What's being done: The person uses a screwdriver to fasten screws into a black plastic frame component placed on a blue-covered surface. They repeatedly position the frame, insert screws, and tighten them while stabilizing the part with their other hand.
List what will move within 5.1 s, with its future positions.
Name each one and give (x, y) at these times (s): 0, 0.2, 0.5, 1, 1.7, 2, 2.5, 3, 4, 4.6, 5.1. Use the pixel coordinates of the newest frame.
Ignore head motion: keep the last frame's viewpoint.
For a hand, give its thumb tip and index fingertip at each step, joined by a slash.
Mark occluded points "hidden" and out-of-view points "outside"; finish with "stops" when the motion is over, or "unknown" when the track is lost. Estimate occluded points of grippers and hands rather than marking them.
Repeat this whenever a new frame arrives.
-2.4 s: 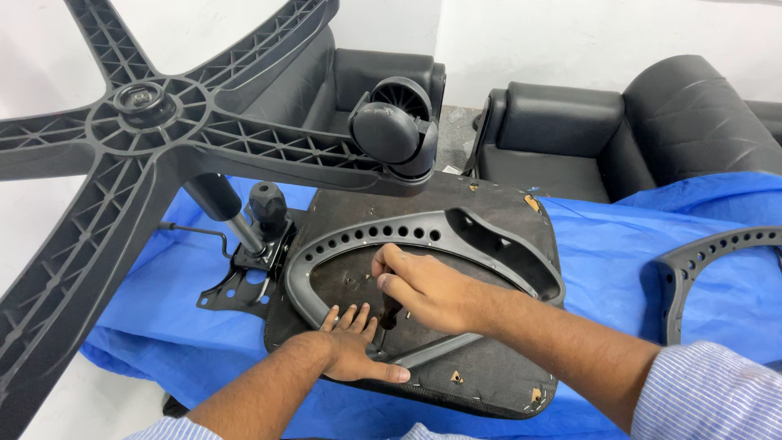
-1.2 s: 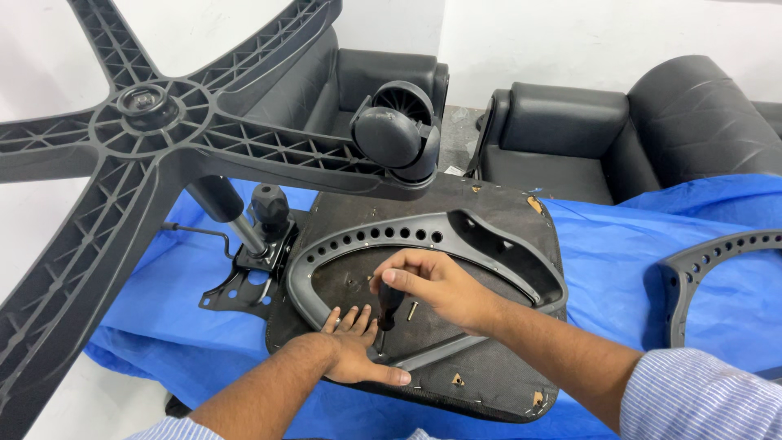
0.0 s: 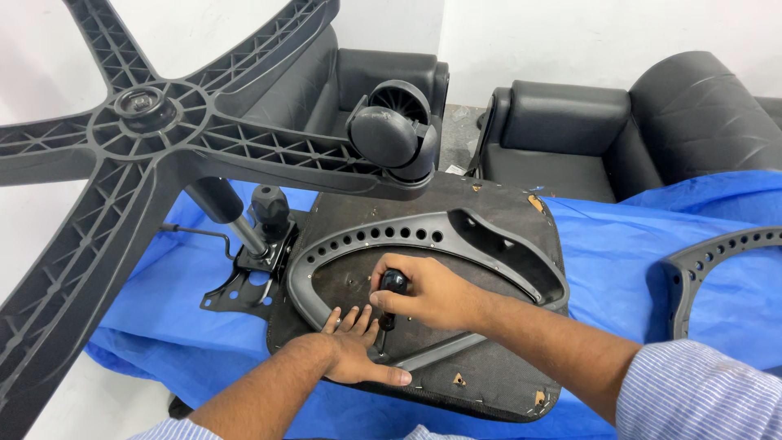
black-handled screwdriver: (390, 306) (389, 305) (394, 306) (395, 303) (401, 314) (400, 310) (400, 317) (405, 315) (405, 312) (396, 312) (393, 308)
left hand: (406, 381)/(376, 325) (404, 382)/(376, 325) (404, 380)/(375, 324) (405, 380)/(376, 324) (407, 386)/(370, 331) (410, 389)/(370, 339) (406, 392)/(365, 342) (405, 395)/(366, 347) (401, 392)/(368, 355) stops
right hand: (374, 303)/(377, 293) (383, 305)/(380, 283) (392, 314)/(381, 291) (392, 320)/(391, 299) (411, 333)/(396, 315) (395, 318)/(402, 308) (410, 325)/(401, 312) (406, 328)/(418, 301) (404, 317)/(411, 300) (413, 323)/(394, 302) (386, 317)/(386, 290)

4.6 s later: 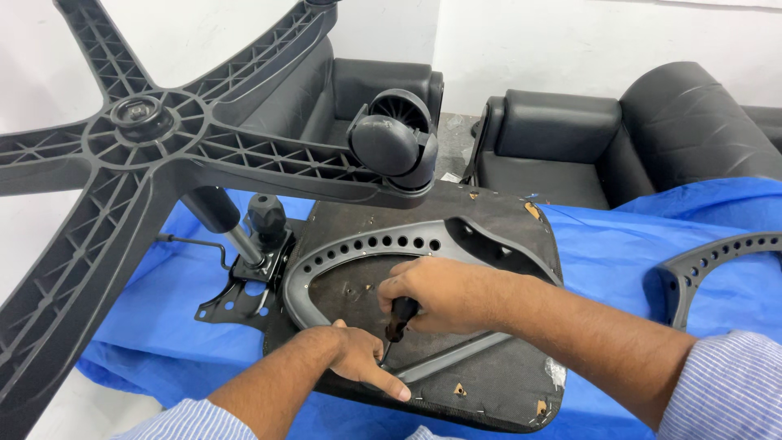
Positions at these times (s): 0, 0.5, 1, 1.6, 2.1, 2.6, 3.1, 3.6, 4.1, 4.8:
black-handled screwdriver: (397, 323) (394, 318) (402, 313) (413, 320) (404, 322) (406, 327) (395, 324) (400, 321) stops
right hand: (414, 333)/(395, 312) (387, 328)/(386, 300) (405, 322)/(394, 292) (414, 324)/(404, 296) (404, 317)/(402, 298) (409, 328)/(395, 309) (394, 302)/(382, 297) (402, 293)/(385, 287) (403, 292)/(386, 291) (394, 314)/(383, 293)

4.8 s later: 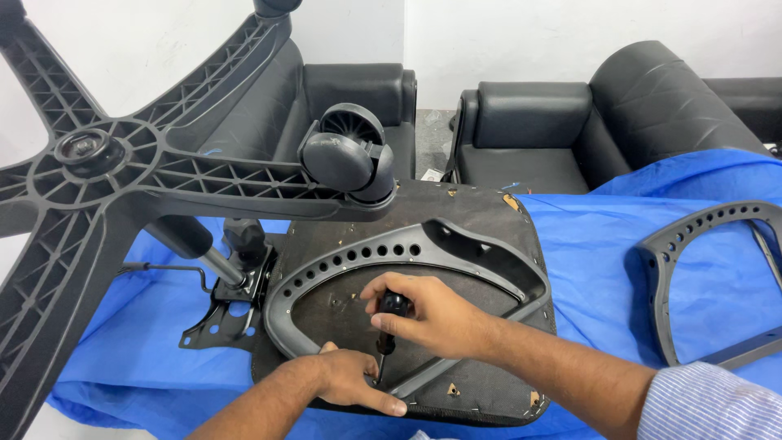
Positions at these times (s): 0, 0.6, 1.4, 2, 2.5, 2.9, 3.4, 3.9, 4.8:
black-handled screwdriver: (387, 332) (411, 298) (404, 311) (399, 314) (404, 310) (405, 307) (405, 307) (406, 306) (404, 313)
left hand: (399, 414)/(368, 381) (368, 389)/(372, 384) (372, 391)/(369, 383) (372, 393)/(369, 382) (375, 385)/(373, 381) (372, 389)/(371, 386) (375, 388)/(376, 384) (374, 387)/(370, 385) (378, 394)/(369, 388)
right hand: (376, 324)/(364, 303) (408, 275)/(404, 260) (403, 300)/(393, 271) (387, 321)/(389, 299) (396, 309)/(398, 294) (397, 308)/(397, 294) (397, 305)/(397, 292) (398, 303)/(398, 290) (397, 310)/(399, 299)

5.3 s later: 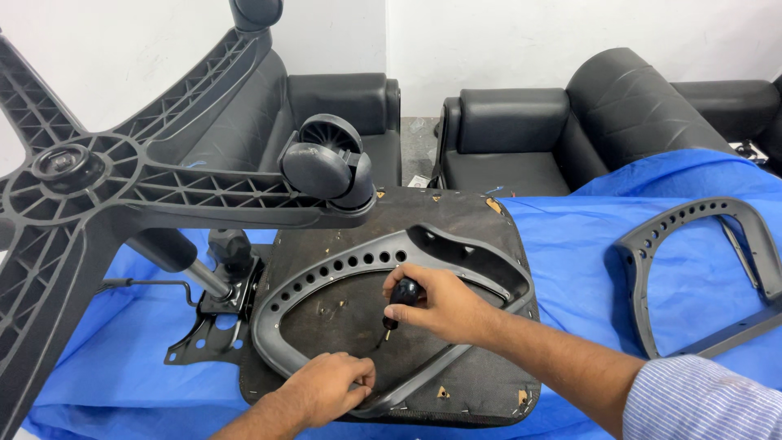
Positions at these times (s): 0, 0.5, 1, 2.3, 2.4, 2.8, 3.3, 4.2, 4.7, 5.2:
black-handled screwdriver: (395, 312) (394, 317) (407, 312) (398, 330) (397, 331) (396, 329) (389, 341) (379, 342) (376, 341) (372, 341)
metal screw: hidden hidden (370, 369) (369, 387) stops
right hand: (387, 314)/(389, 296) (395, 308)/(396, 296) (408, 294)/(412, 285) (395, 313)/(400, 303) (394, 313)/(399, 303) (394, 312)/(399, 302) (387, 334)/(389, 318) (374, 350)/(366, 323) (375, 345)/(360, 312) (370, 347)/(351, 312)

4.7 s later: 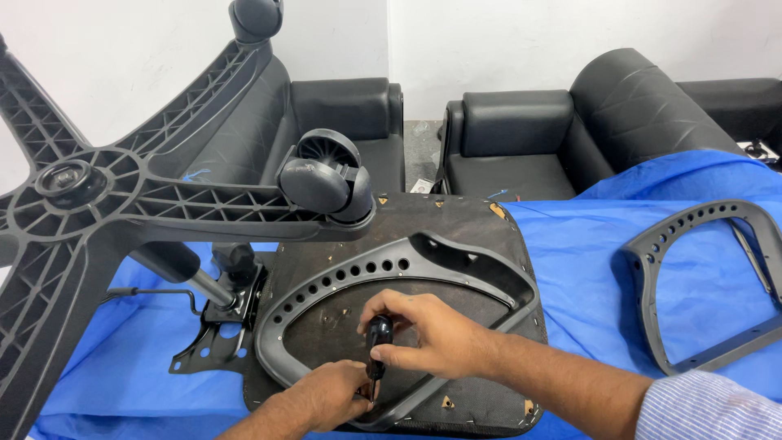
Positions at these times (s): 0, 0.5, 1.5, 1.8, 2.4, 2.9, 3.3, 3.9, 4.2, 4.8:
black-handled screwdriver: (378, 353) (374, 353) (376, 342) (378, 343) (380, 347) (373, 351) (375, 355) (377, 358) (383, 349) (402, 311)
right hand: (377, 357)/(361, 323) (371, 359)/(353, 324) (375, 343)/(356, 301) (381, 343)/(358, 305) (382, 348)/(357, 314) (375, 355)/(355, 321) (380, 358)/(354, 330) (378, 362)/(355, 325) (383, 355)/(361, 317) (405, 307)/(400, 276)

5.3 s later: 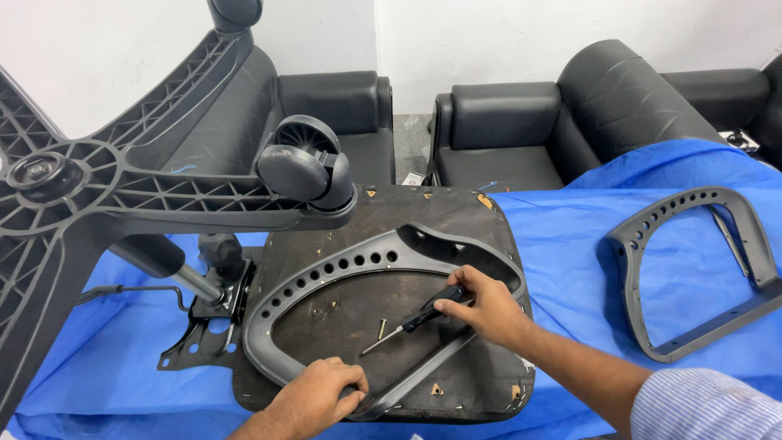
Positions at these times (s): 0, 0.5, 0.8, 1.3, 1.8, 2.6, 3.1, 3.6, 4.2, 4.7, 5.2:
black-handled screwdriver: (419, 318) (415, 339) (413, 338) (409, 331) (393, 310) (316, 307) (341, 293) (393, 303) (434, 276) (421, 265) (418, 268)
black plastic armrest frame with holes: (376, 260) (376, 260) (376, 260) (376, 260) (376, 260) (376, 260) (376, 260) (379, 249) (377, 241) stops
metal screw: hidden hidden hidden hidden hidden (246, 294) (235, 307) (232, 329) stops
metal screw: (381, 328) (381, 328) (381, 328) (381, 328) (381, 328) (381, 328) (381, 328) (381, 328) (381, 328) (381, 328) (390, 315)
left hand: (362, 398)/(360, 394) (368, 391)/(361, 385) (365, 380)/(358, 376) (374, 346)/(371, 345) (326, 328)/(324, 340) (249, 299)/(242, 297) (239, 308)/(233, 310) (295, 349)/(269, 358) (326, 355)/(332, 365) (346, 351)/(329, 333) (387, 322)/(375, 319)
right hand: (439, 308)/(451, 291) (443, 331)/(444, 313) (441, 329)/(444, 314) (433, 340)/(424, 321) (420, 324)/(414, 303) (341, 322)/(333, 306) (364, 309)/(356, 292) (417, 317)/(408, 300) (453, 290)/(453, 271) (444, 284)/(443, 264) (422, 292)/(437, 290)

